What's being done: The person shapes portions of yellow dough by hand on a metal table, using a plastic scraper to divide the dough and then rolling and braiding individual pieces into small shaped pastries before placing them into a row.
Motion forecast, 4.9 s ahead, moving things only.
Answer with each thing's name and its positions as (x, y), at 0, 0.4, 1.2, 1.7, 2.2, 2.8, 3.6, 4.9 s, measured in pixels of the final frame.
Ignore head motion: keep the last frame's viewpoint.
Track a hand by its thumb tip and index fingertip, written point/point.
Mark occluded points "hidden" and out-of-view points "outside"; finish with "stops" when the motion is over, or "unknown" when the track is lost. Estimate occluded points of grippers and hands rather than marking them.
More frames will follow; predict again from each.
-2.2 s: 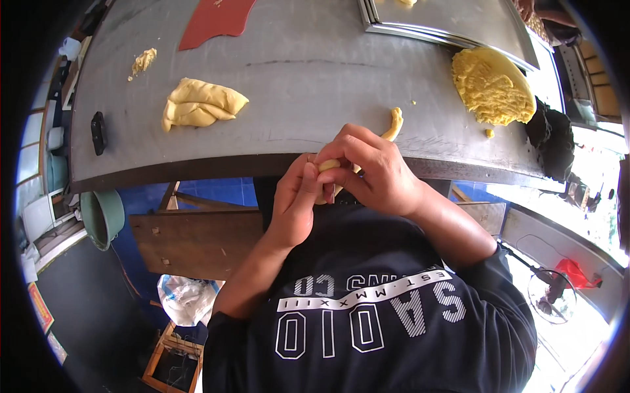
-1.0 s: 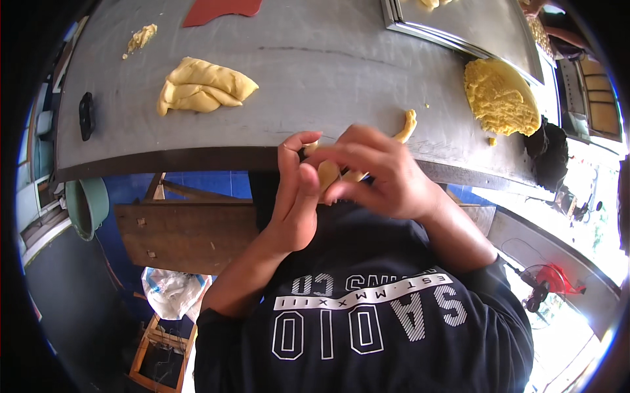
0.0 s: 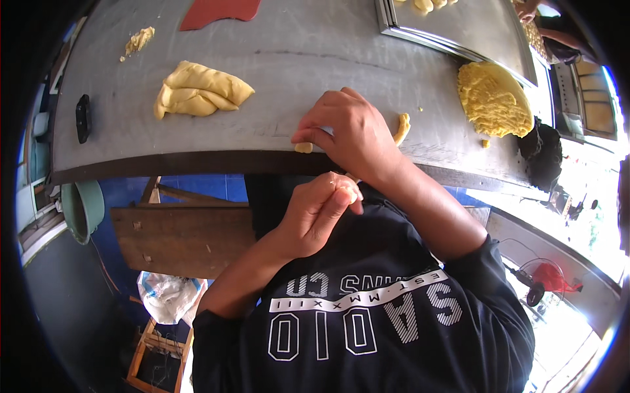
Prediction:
thin yellow dough rope: (354, 179) (349, 180) (360, 169) (355, 174) (358, 167) (356, 169) (369, 149) (374, 143)
left hand: (346, 193)/(354, 192) (329, 161)/(346, 149) (347, 181)/(350, 194) (325, 150)/(346, 135) (334, 166)/(338, 185) (312, 134)/(337, 118) (350, 162)/(356, 178) (360, 156)/(364, 170)
right hand: (306, 130)/(305, 118) (330, 172)/(342, 152) (306, 114)/(312, 109) (331, 172)/(337, 140) (294, 106)/(323, 102) (333, 148)/(334, 125) (303, 100)/(306, 86) (305, 89)/(306, 82)

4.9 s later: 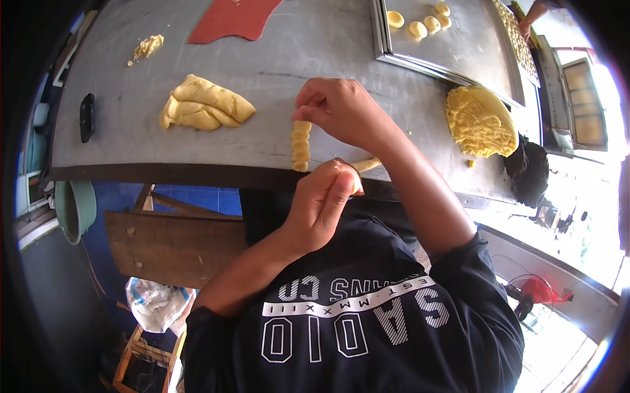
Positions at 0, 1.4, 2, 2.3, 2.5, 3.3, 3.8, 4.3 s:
thin yellow dough rope: (365, 165) (350, 172) (365, 167) (371, 161) (352, 169) (365, 166) (351, 166) (362, 166)
left hand: (351, 177)/(355, 190) (317, 147)/(335, 140) (337, 156)/(343, 184) (354, 167)/(358, 184) (334, 152)/(346, 145) (346, 158)/(354, 182) (310, 127)/(328, 112) (338, 145)/(346, 170)
right hand: (303, 111)/(304, 104) (323, 126)/(317, 106) (299, 86)/(331, 94) (304, 93)/(302, 92) (321, 103)/(316, 93) (299, 75)/(311, 77) (331, 136)/(328, 119) (295, 81)/(329, 86)

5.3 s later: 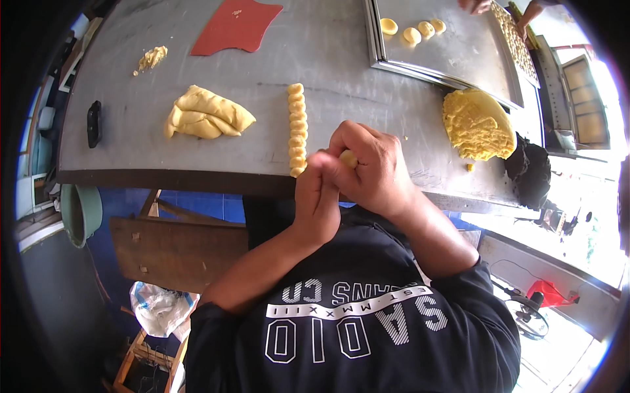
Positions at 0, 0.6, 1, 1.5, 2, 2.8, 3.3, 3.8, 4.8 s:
thin yellow dough rope: hidden (325, 195) (324, 195) (334, 188) (338, 210) hidden hidden hidden hidden
small yellow dough piece: (348, 158) (326, 167) (312, 173) stops
left hand: (332, 167)/(350, 169) (317, 224)/(323, 234) (302, 190)/(315, 160) (321, 190)/(340, 195) (326, 201)/(334, 211) (322, 186)/(335, 172) (334, 180)/(345, 188) (347, 201)/(349, 209) (335, 179)/(344, 189)
right hand: (311, 160)/(343, 156) (315, 171)/(314, 159) (326, 208)/(314, 178) (316, 206)/(330, 180) (315, 151)/(331, 150) (331, 196)/(332, 178) (317, 180)/(338, 172) (314, 150)/(318, 143) (313, 176)/(341, 168)

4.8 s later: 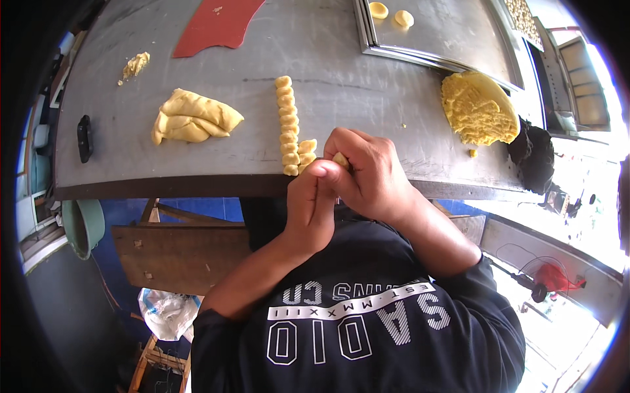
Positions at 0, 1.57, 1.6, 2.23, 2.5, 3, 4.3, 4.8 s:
thin yellow dough rope: hidden hidden hidden (343, 196) (324, 174) (326, 166) (294, 152) hidden
left hand: (332, 174)/(342, 184) (320, 166)/(334, 184) (319, 166)/(332, 185) (335, 184)/(342, 200) (310, 164)/(321, 146) (309, 151)/(329, 159) (288, 160)/(285, 144) (165, 126)/(144, 124)
right hand: (307, 174)/(338, 163) (303, 165)/(323, 156) (302, 158)/(324, 153) (304, 125)/(310, 118) (331, 139)/(326, 126) (328, 177)/(320, 153) (318, 127)/(311, 111) (370, 142)/(365, 129)

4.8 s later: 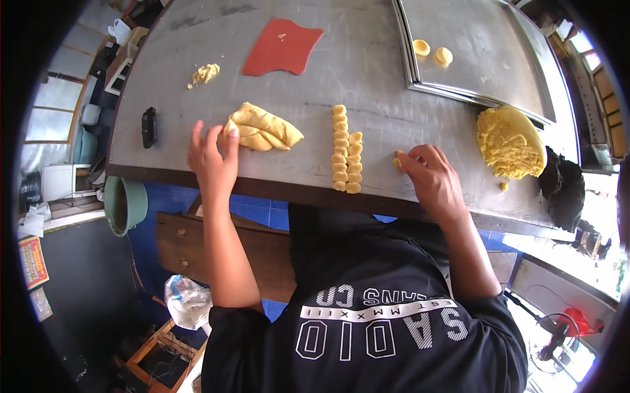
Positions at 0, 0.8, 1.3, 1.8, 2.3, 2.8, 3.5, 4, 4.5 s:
folded yellow dough lump: (262, 129) (255, 123) (224, 136) stops
thick yellow dough rope: hidden hidden (404, 132) hidden hidden hidden (457, 179) (447, 161) (401, 195)
left hand: (233, 132)/(213, 127) (219, 94)/(218, 90) (222, 115)/(217, 111) (449, 179)/(445, 133) (426, 162)/(430, 128) (433, 142)/(438, 117) (444, 194)/(457, 165) (442, 148)/(461, 141) (382, 181)/(403, 190)
right hand: (409, 169)/(405, 157) (252, 107)/(258, 102) (410, 129)/(405, 90) (424, 172)/(433, 142) (422, 157)/(436, 122) (431, 150)/(451, 118) (464, 189)/(469, 180) (413, 219)/(408, 180) (402, 195)/(399, 170)

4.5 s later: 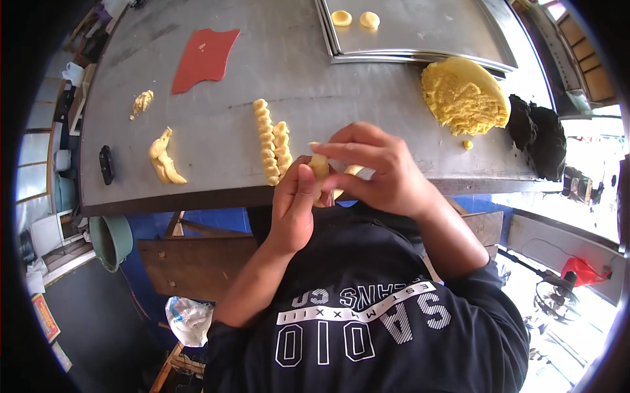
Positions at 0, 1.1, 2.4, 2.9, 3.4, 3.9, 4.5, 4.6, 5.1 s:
thick yellow dough rope: (330, 179) (294, 182) (322, 172) (317, 178) (339, 157) (324, 169) (344, 161) (339, 159) (342, 175)
left hand: (302, 168)/(334, 172) (272, 157)/(300, 166) (294, 153)/(321, 144) (295, 148)/(317, 165) (313, 163)/(328, 184) (297, 146)/(319, 138) (316, 177)/(326, 197) (323, 179)/(332, 194) (322, 170)/(342, 155)
right hand: (332, 178)/(320, 151) (268, 159)/(290, 153) (312, 167)/(303, 147) (272, 140)/(304, 139) (284, 100)/(286, 102) (301, 163)/(309, 144) (274, 88)/(287, 87) (278, 92)/(283, 93) (332, 191)/(327, 169)

